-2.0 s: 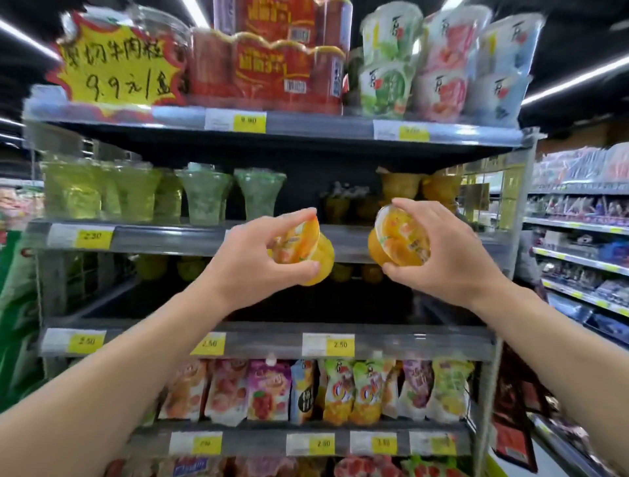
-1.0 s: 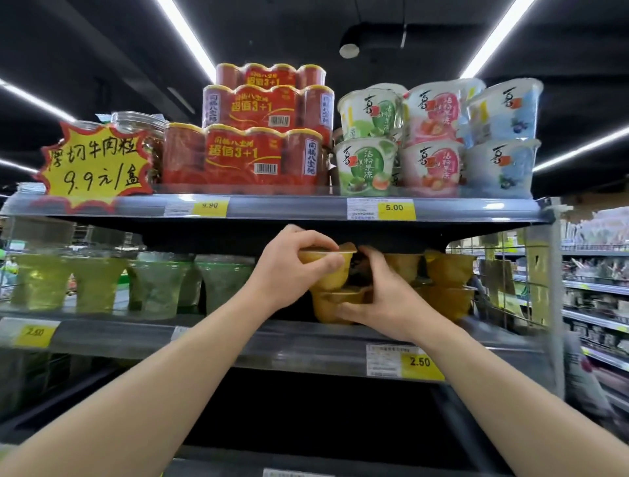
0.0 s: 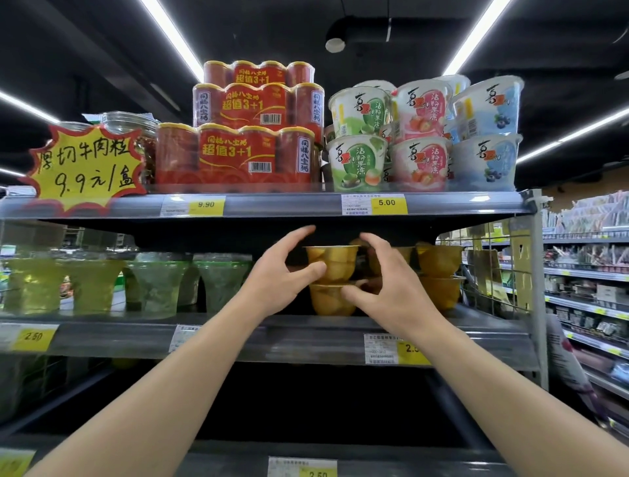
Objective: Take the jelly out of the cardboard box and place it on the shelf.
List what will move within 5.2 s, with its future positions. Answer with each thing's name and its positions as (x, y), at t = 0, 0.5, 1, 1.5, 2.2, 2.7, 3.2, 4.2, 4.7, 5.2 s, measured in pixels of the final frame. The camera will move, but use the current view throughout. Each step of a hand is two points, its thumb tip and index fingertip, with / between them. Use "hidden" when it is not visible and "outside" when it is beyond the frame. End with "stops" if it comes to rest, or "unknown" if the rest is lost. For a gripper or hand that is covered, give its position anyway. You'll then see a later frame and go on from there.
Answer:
left hand: (322, 263)/(316, 225) (324, 279)/(316, 239) (333, 278)/(321, 245) (324, 279)/(304, 240) outside unknown
right hand: (342, 285)/(360, 231) (342, 274)/(350, 235) (366, 288)/(378, 251) (360, 326)/(373, 273) outside outside unknown

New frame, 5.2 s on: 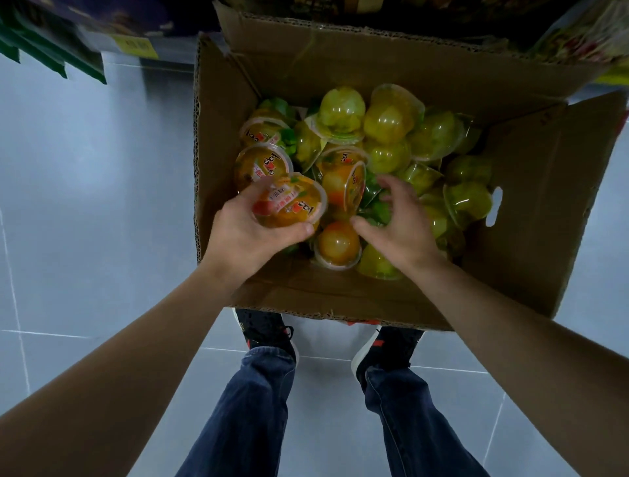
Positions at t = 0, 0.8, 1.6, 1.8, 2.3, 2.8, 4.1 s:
orange jelly cup: (343, 184) (413, 220) hidden hidden hidden hidden hidden
left hand: (314, 229)/(277, 178) (328, 255)/(276, 161) unknown
right hand: (348, 220)/(374, 177) (380, 256)/(429, 174) unknown

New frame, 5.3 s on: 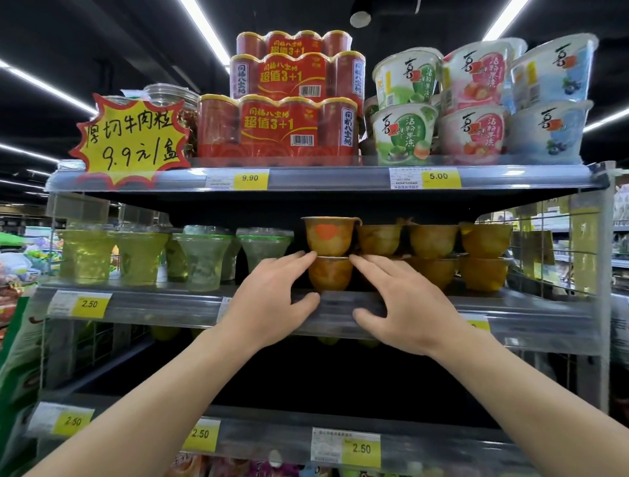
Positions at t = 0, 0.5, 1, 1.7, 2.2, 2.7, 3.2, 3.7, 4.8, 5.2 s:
left hand: (317, 290)/(314, 242) (322, 289)/(314, 257) (330, 296)/(316, 263) (340, 285)/(321, 253) (322, 300)/(311, 268) outside outside outside outside outside
right hand: (350, 303)/(348, 248) (340, 298)/(344, 248) (340, 299)/(341, 247) (337, 297)/(336, 251) (349, 305)/(356, 263) outside unknown

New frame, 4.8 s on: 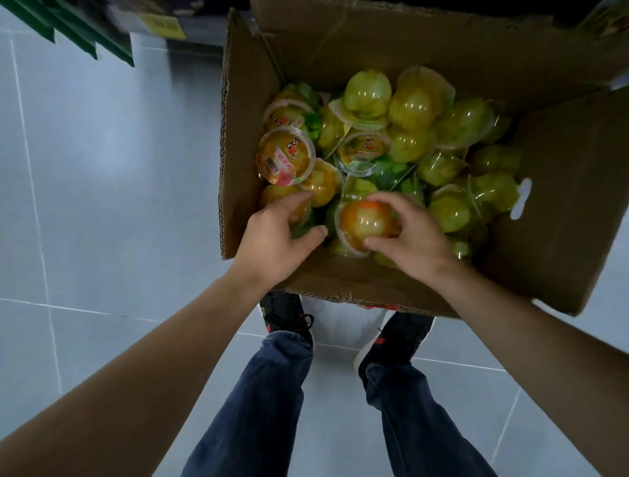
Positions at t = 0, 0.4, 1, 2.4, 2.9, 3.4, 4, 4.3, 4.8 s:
orange jelly cup: (366, 224) (406, 180) (370, 216) hidden hidden hidden hidden hidden hidden
left hand: (323, 227)/(310, 191) (389, 179)/(383, 170) (363, 211)/(361, 187) unknown
right hand: (364, 244)/(364, 198) (414, 217)/(432, 154) (364, 262)/(373, 161) unknown

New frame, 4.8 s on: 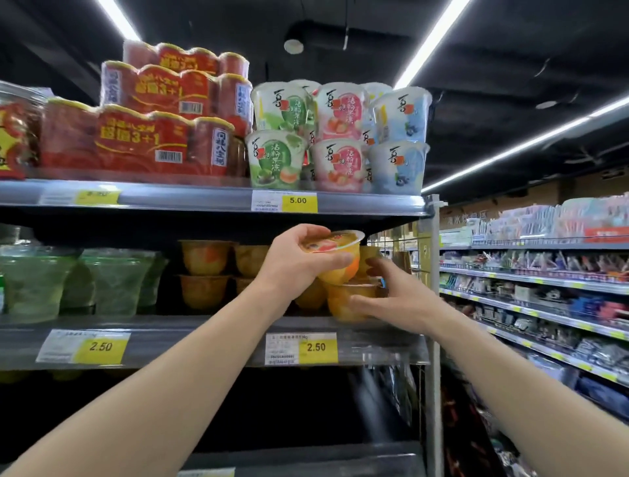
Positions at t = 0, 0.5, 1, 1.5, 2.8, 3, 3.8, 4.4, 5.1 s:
orange jelly cup: (352, 299) (351, 300) (358, 301) (373, 301) hidden hidden hidden hidden hidden
orange jelly cup: (334, 256) (351, 262) (358, 262) (372, 262) hidden hidden hidden hidden hidden
left hand: (349, 258)/(332, 233) (345, 254)/(330, 224) (352, 276)/(338, 226) (368, 275)/(344, 227) unknown
right hand: (345, 300)/(361, 263) (358, 286)/(371, 235) (369, 283)/(384, 237) (382, 281)/(403, 236) unknown

